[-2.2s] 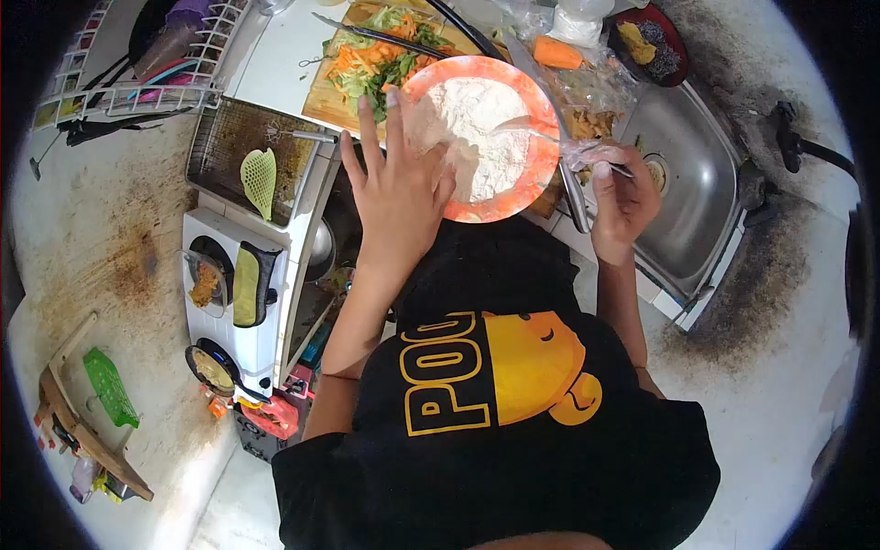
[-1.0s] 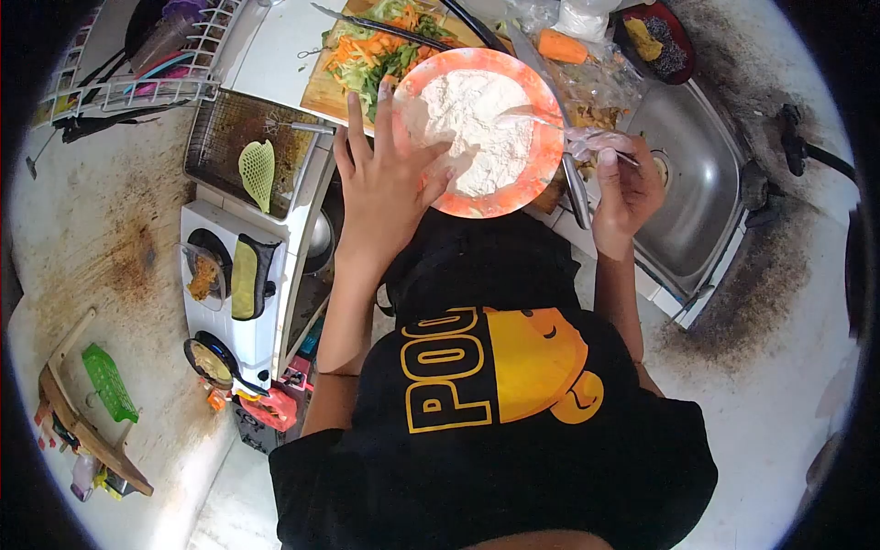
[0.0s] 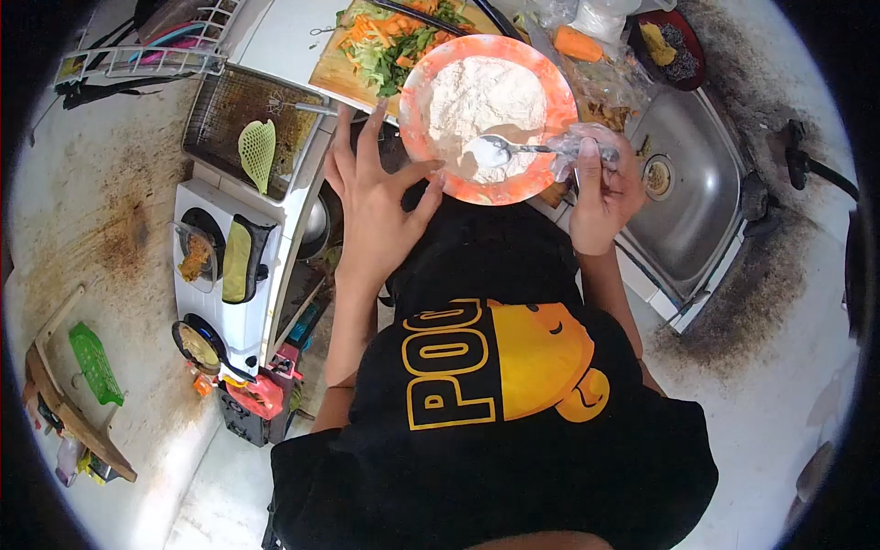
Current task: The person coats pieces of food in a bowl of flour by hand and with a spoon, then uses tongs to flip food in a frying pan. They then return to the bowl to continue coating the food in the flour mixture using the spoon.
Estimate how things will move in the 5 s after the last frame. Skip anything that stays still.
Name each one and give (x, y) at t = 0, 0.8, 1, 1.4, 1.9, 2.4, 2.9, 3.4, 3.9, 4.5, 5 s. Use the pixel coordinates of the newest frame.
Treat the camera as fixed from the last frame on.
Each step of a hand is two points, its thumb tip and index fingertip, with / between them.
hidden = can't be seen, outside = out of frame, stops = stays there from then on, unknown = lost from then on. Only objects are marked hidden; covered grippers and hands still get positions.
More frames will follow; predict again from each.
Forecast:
metal spoon: (539, 148) (645, 150) (710, 183) (703, 192) (627, 151) (591, 139) (572, 133) (574, 146) (561, 143) (511, 160) (513, 178)
left hand: (434, 181)/(434, 165) (406, 176)/(412, 157) (424, 181)/(432, 162) (446, 188)/(450, 170) (452, 191)/(449, 171) (435, 197)/(444, 178) (425, 192)/(438, 185) (425, 190)/(436, 182) (426, 185)/(429, 178) (387, 157)/(385, 132) (395, 170)/(395, 145)
right hand: (587, 144)/(582, 129) (697, 158)/(689, 142) (738, 212)/(737, 194) (738, 223)/(737, 206) (691, 155)/(686, 139) (653, 129)/(648, 114) (626, 116)/(620, 102) (634, 134)/(622, 123) (608, 135)/(602, 124) (558, 188)/(547, 176) (566, 196)/(559, 182)

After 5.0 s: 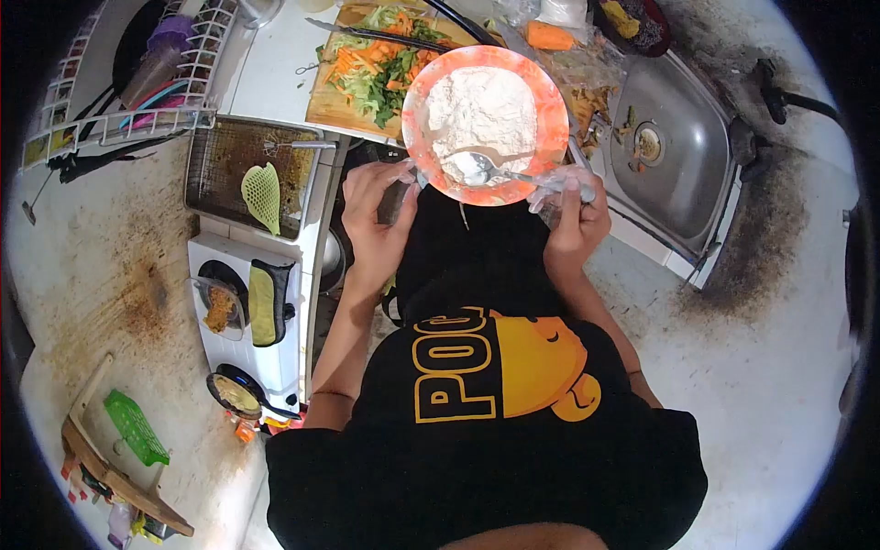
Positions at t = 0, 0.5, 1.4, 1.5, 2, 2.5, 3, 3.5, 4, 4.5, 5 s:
metal spoon: (520, 176) (523, 153) (620, 147) (620, 147) (595, 163) (566, 156) (564, 157) (591, 146) (725, 204) (746, 215) (739, 206)
left hand: (410, 189)/(406, 166) (436, 200)/(431, 173) (451, 201)/(457, 172) (448, 202)/(456, 177) (431, 199)/(445, 186) (429, 197)/(435, 186) (359, 155)/(356, 151) (411, 92)/(412, 86) (677, 187)/(672, 182) (688, 141)/(682, 132) (711, 155)/(710, 146)
right hand: (570, 183)/(561, 171) (583, 145)/(573, 132) (665, 136)/(653, 125) (666, 133)/(652, 123) (644, 153)/(632, 142) (616, 152)/(605, 139) (616, 157)/(607, 146) (646, 154)/(637, 140) (744, 238)/(742, 227) (756, 248)/(755, 236) (751, 236)/(750, 226)

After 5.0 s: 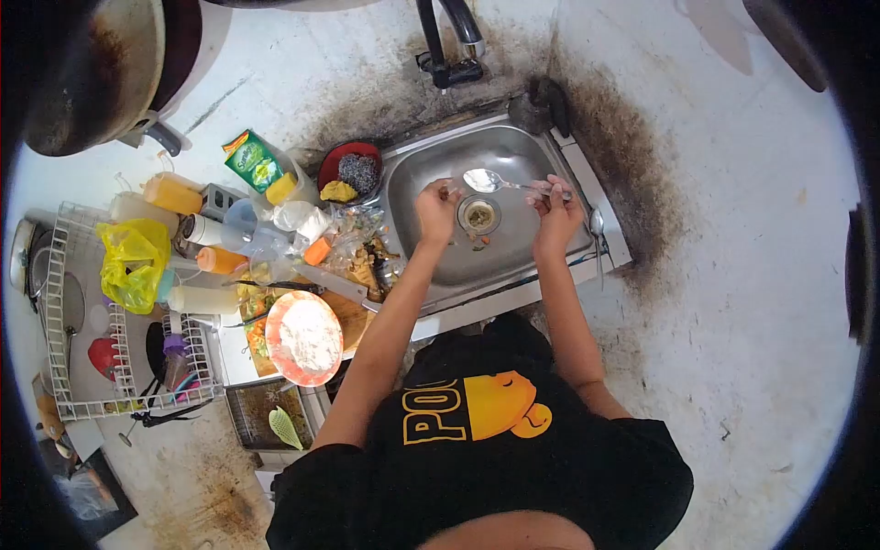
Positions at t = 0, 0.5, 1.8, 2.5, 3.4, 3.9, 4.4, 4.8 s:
metal spoon: (514, 186) (479, 192) (260, 340) (293, 345) (273, 355) stops
left hand: (458, 189)/(454, 183) (464, 213)/(457, 212) (264, 388)/(268, 376) (275, 373)/(268, 365) (272, 396)/(267, 389) stops
right hand: (557, 184)/(549, 178) (537, 178)/(529, 173) (301, 309)/(305, 308) (323, 308)/(323, 300) (290, 323)/(293, 320) (287, 324)/(285, 318) (291, 332)/(287, 326) (290, 332)/(289, 327)

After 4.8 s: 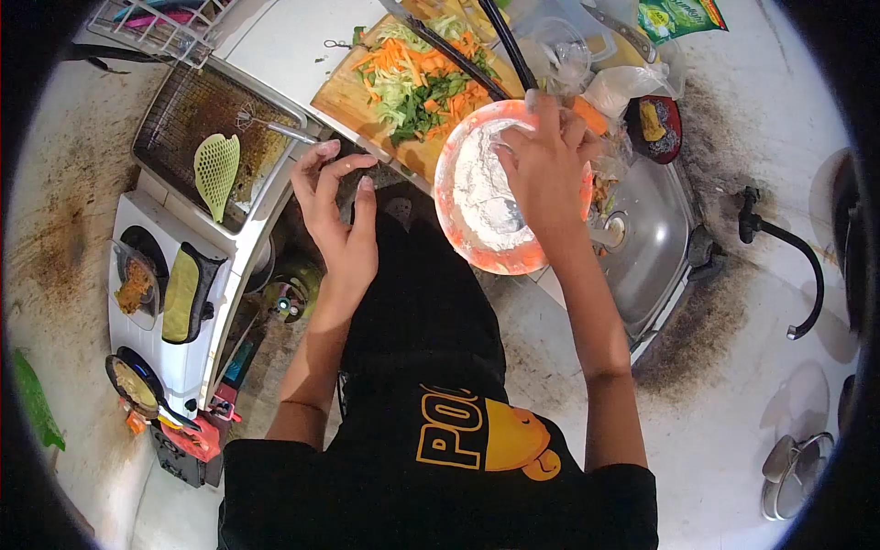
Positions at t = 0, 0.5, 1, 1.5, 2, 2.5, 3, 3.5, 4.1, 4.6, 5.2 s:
metal spoon: (518, 213) (518, 213) (518, 213) (518, 213) (518, 213) (518, 213) (518, 213) (518, 213) (518, 213) (518, 213) (587, 251)
left hand: (365, 181)/(369, 163) (355, 173)/(358, 160) (374, 160)/(380, 144) (386, 159)/(389, 141) (379, 156)/(381, 138) (378, 146)/(379, 131) (401, 153)/(404, 133) (360, 171)/(363, 151) (355, 168)/(359, 153) (367, 156)/(372, 138) (399, 160)/(407, 139)
right hand: (503, 150)/(512, 146) (637, 171)/(649, 158) (668, 232)/(675, 231) (554, 194)/(552, 184) (537, 194)/(532, 187) (675, 225)/(679, 225) (611, 191)/(619, 176) (538, 166)/(544, 158) (638, 197)/(651, 186) (652, 234)/(655, 232) (577, 248)/(593, 236)

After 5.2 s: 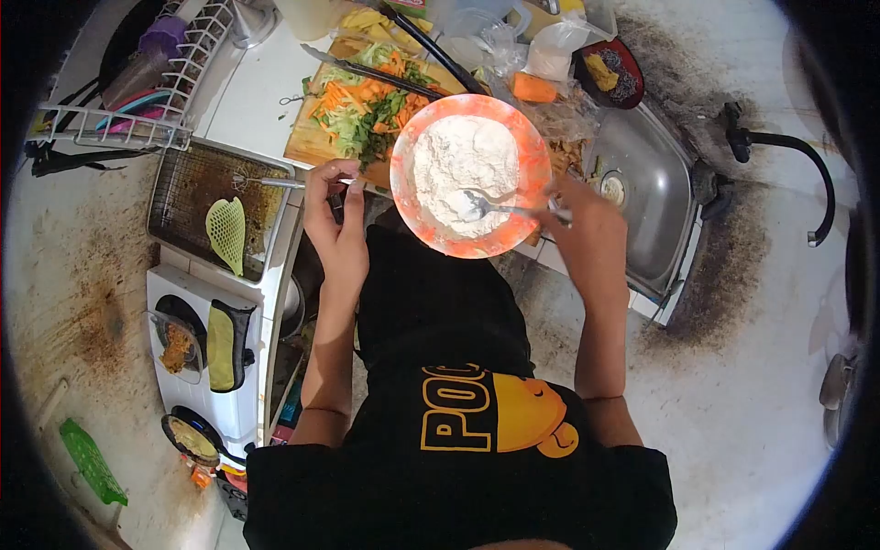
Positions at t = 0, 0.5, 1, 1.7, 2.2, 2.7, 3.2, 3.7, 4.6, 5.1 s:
metal spoon: (513, 209) (516, 152) (532, 187) (506, 213) (526, 208) (532, 188) (547, 187) (544, 199) (557, 205) (558, 201)
left hand: (354, 183)/(354, 164) (361, 184)/(364, 165) (369, 179)/(371, 162) (362, 182)/(365, 164) (364, 182)/(365, 164) (414, 214)/(429, 189) (428, 223)/(436, 202) (462, 205)/(465, 186) (484, 175)/(480, 171) (485, 172)/(479, 167)
right hand: (542, 213)/(555, 198) (550, 201)/(543, 180) (554, 240)/(549, 209) (522, 257)/(518, 223) (548, 247)/(545, 228) (550, 213)/(543, 199) (577, 215)/(573, 200) (567, 222)/(567, 209) (585, 234)/(582, 217) (587, 230)/(584, 210)

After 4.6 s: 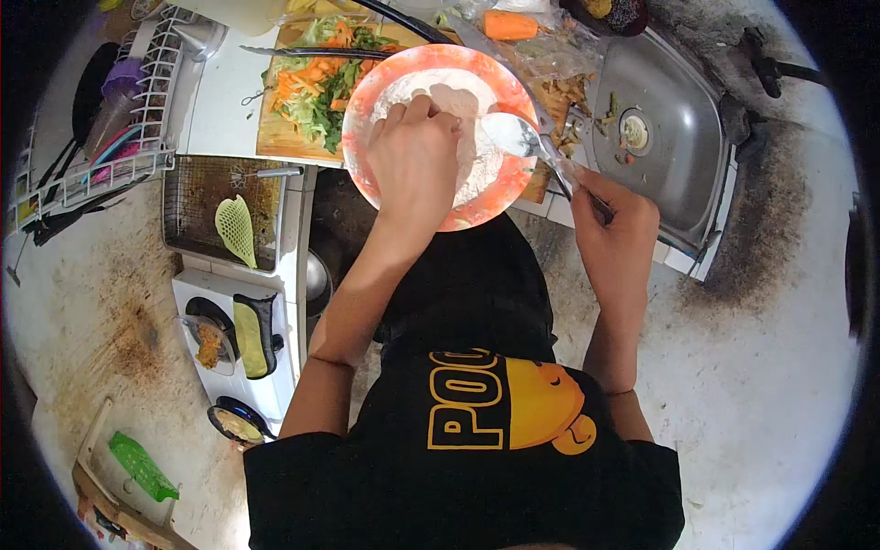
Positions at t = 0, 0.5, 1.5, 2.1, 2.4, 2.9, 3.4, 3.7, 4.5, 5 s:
metal spoon: (546, 157) (547, 152) (498, 168) (498, 168) (498, 168) (498, 168) (498, 168) (498, 168) hidden hidden
black tongs: (330, 52) (330, 52) (330, 52) (330, 52) (330, 52) (295, 19) (111, 104) hidden (260, 459) (253, 444)
left hand: (454, 134)/(449, 130) (454, 130)/(447, 125) (688, 161)/(687, 134) (304, 97)/(299, 87) (309, 279)/(289, 271) (302, 307)/(284, 297) (301, 334)/(289, 321) (364, 402)/(355, 392) (356, 490)/(349, 486) (347, 491)/(342, 486)
right hand: (584, 191)/(579, 169) (586, 185)/(580, 160) (696, 204)/(688, 206) outside (340, 54)/outside (309, 47)/outside (181, 63)/(131, 27) unknown

